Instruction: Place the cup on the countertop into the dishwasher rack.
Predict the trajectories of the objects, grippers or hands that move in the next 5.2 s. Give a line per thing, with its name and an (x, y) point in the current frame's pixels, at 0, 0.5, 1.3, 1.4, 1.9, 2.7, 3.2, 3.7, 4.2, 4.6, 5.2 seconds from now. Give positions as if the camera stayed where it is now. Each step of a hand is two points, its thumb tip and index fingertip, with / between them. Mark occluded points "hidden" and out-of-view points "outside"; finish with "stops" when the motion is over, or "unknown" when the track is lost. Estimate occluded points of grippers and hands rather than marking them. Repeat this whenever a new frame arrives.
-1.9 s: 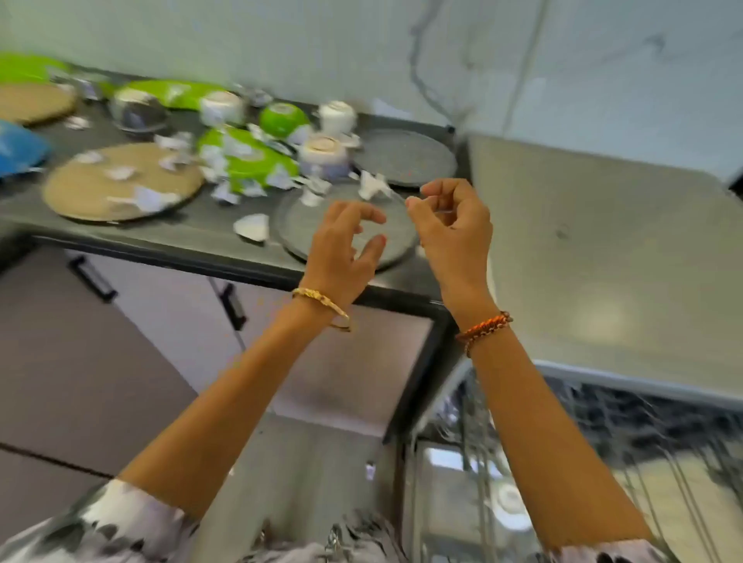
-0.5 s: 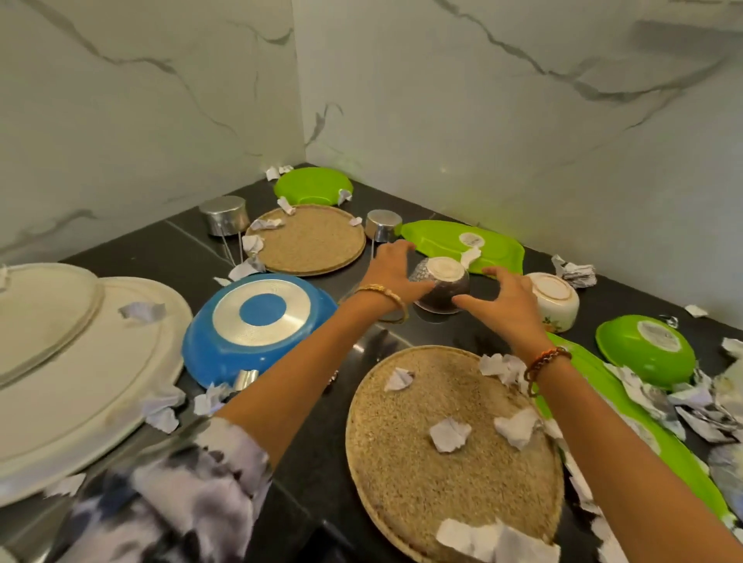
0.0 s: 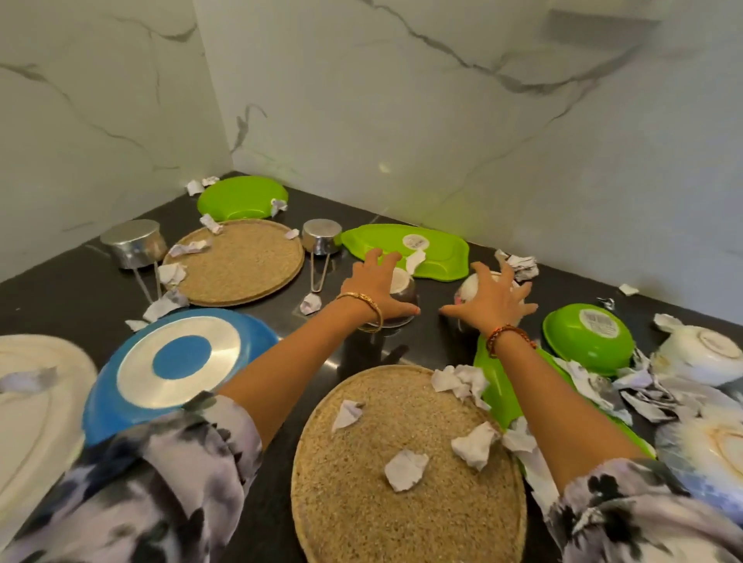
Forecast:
dark brown ceramic bowl: (395, 296) (390, 296) (585, 343) (664, 399) hidden hidden outside outside outside outside outside
white floral bowl: (485, 293) (484, 289) outside outside hidden hidden hidden outside outside outside outside
left hand: (416, 311)/(398, 255) (412, 327)/(402, 266) (618, 314)/(599, 334) (727, 384)/(716, 390) unknown
right hand: (439, 307)/(474, 264) (449, 298)/(469, 270) outside outside unknown

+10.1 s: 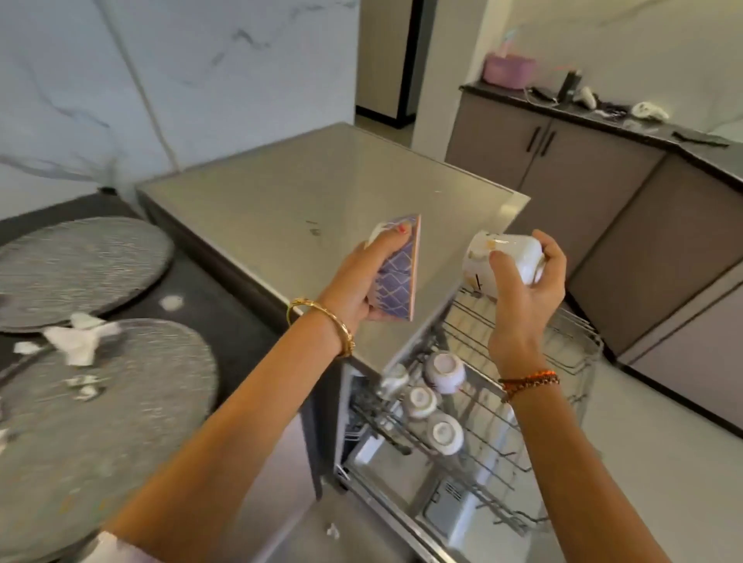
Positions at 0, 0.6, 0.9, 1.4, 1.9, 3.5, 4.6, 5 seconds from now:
blue patterned bowl: (395, 267) (513, 370) (514, 384) (506, 401) (506, 386) stops
white ceramic cup: (503, 262) (560, 361) (544, 378) (531, 381) (525, 389) (477, 462) stops
left hand: (406, 231)/(411, 248) (529, 380)/(491, 359) (521, 411)/(498, 372) (507, 435)/(494, 385) (483, 410)/(460, 377) (436, 446)/(454, 411) (435, 459)/(456, 422) (442, 447)/(456, 403)
right hand: (495, 252)/(530, 232) (542, 355)/(563, 346) (530, 376)/(546, 365) (519, 384)/(533, 369) (512, 396)/(525, 375) (471, 506)/(469, 444) (465, 494)/(473, 434) (477, 497)/(475, 437)

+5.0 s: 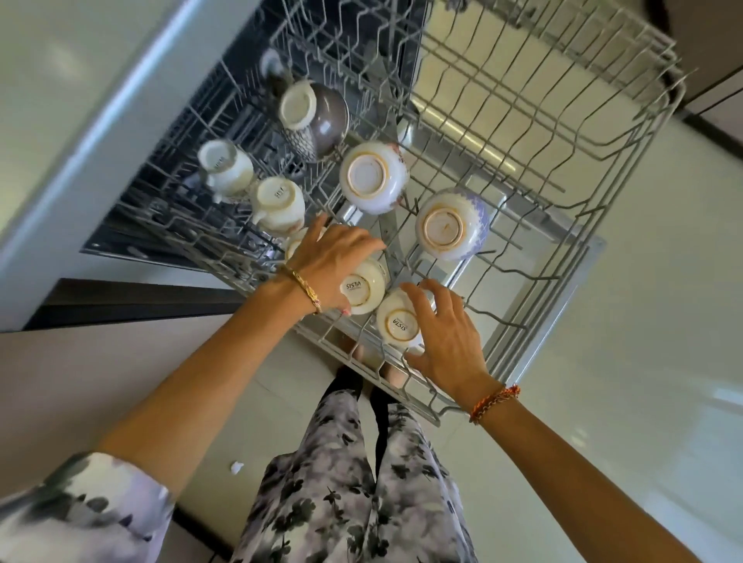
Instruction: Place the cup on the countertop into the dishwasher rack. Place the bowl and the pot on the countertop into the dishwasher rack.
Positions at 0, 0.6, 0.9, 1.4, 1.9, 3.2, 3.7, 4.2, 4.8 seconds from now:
left hand: (352, 304)/(382, 238) (280, 237)/(305, 199) unknown
right hand: (396, 359)/(404, 286) (373, 204)/(393, 200) unknown

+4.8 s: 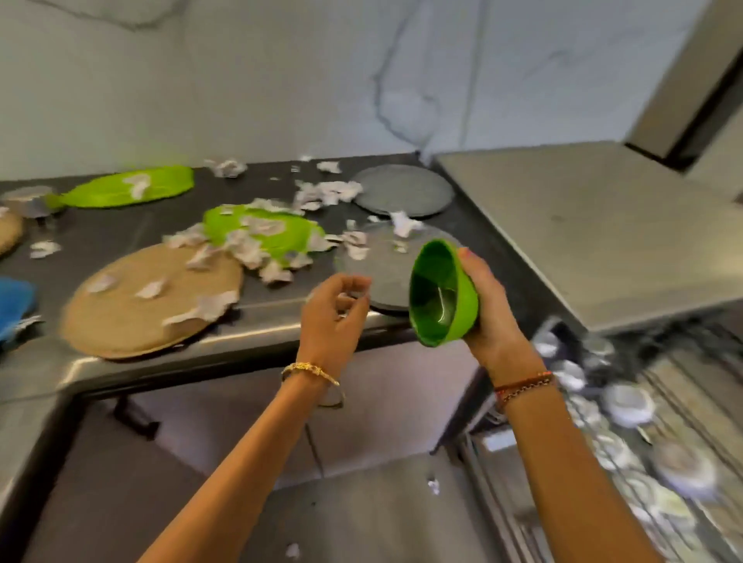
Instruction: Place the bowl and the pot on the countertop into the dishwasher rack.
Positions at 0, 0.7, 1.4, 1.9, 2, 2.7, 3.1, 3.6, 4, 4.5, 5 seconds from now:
blue patterned bowl: (685, 467) (685, 467) (685, 467) (691, 469) (689, 465) (689, 452) (700, 447) (710, 437) (698, 427) stops
small green plastic bowl: (442, 293) outside outside (736, 496) (731, 496) (716, 490) (714, 493) (716, 486) (712, 447) (677, 407) (674, 404)
left hand: (364, 296)/(370, 286) (697, 404)/(697, 382) (662, 420)/(659, 407) (684, 490)/(709, 458) (681, 489)/(705, 460) (655, 474)/(685, 450) (664, 474)/(686, 446) (667, 469)/(680, 429) (649, 405)/(633, 377) (609, 359)/(587, 331) (605, 351)/(589, 320)
right hand: (455, 246)/(435, 246) outside outside (712, 468)/outside (711, 475)/outside (684, 482)/(735, 475) (685, 483)/(735, 482) (685, 469)/(738, 477) (681, 433)/(730, 435) (652, 408)/(690, 389) (649, 407)/(687, 385)

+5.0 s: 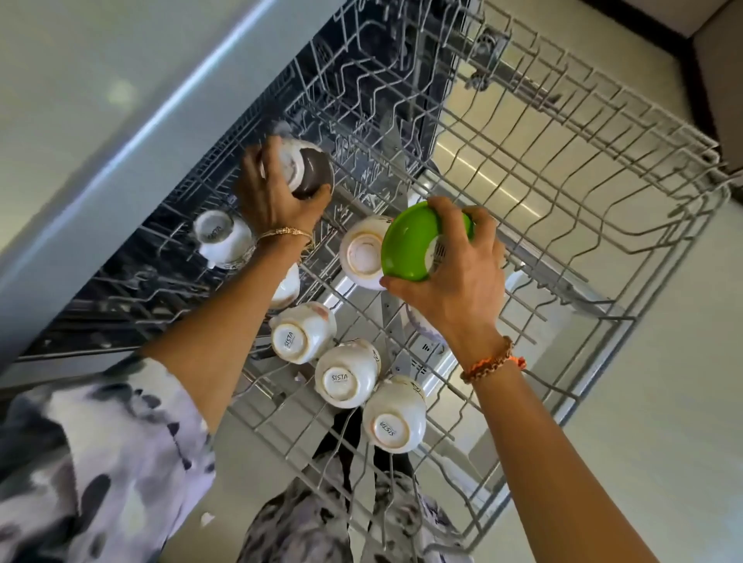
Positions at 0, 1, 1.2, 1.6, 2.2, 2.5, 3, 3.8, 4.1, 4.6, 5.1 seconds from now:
dark brown ceramic bowl: (300, 169) (300, 193) (304, 193) (298, 196) stops
white floral bowl: (367, 252) (367, 252) (367, 252) (367, 252) (379, 247) (367, 232) (365, 229) (374, 245) (361, 242) stops
blue patterned bowl: (424, 320) (424, 320) (424, 320) (424, 320) (424, 320) (424, 320) (424, 320) (424, 320) (424, 320) (472, 303) (454, 292)
small green plastic bowl: (423, 243) (411, 246) (412, 245) (446, 252) (456, 261) (455, 257) (450, 254) (461, 261) (508, 280) (536, 316) (532, 316)
left hand: (322, 185)/(275, 136) (317, 213)/(299, 150) (324, 217)/(301, 150) (385, 246)/(389, 190) (373, 281)/(396, 215) (361, 266)/(382, 203) (354, 265)/(377, 205) (367, 277)/(389, 213) (424, 329)/(447, 241) (447, 340)/(465, 265) (423, 324)/(449, 251)
right hand: (382, 282)/(432, 198) (374, 285)/(417, 199) (375, 286)/(418, 201) (402, 291)/(457, 210) (410, 296)/(469, 219) (410, 292)/(471, 214) (407, 289)/(464, 212) (415, 294)/(476, 217) (459, 304)/(530, 235) (486, 328)/(562, 271) (481, 328)/(560, 272)

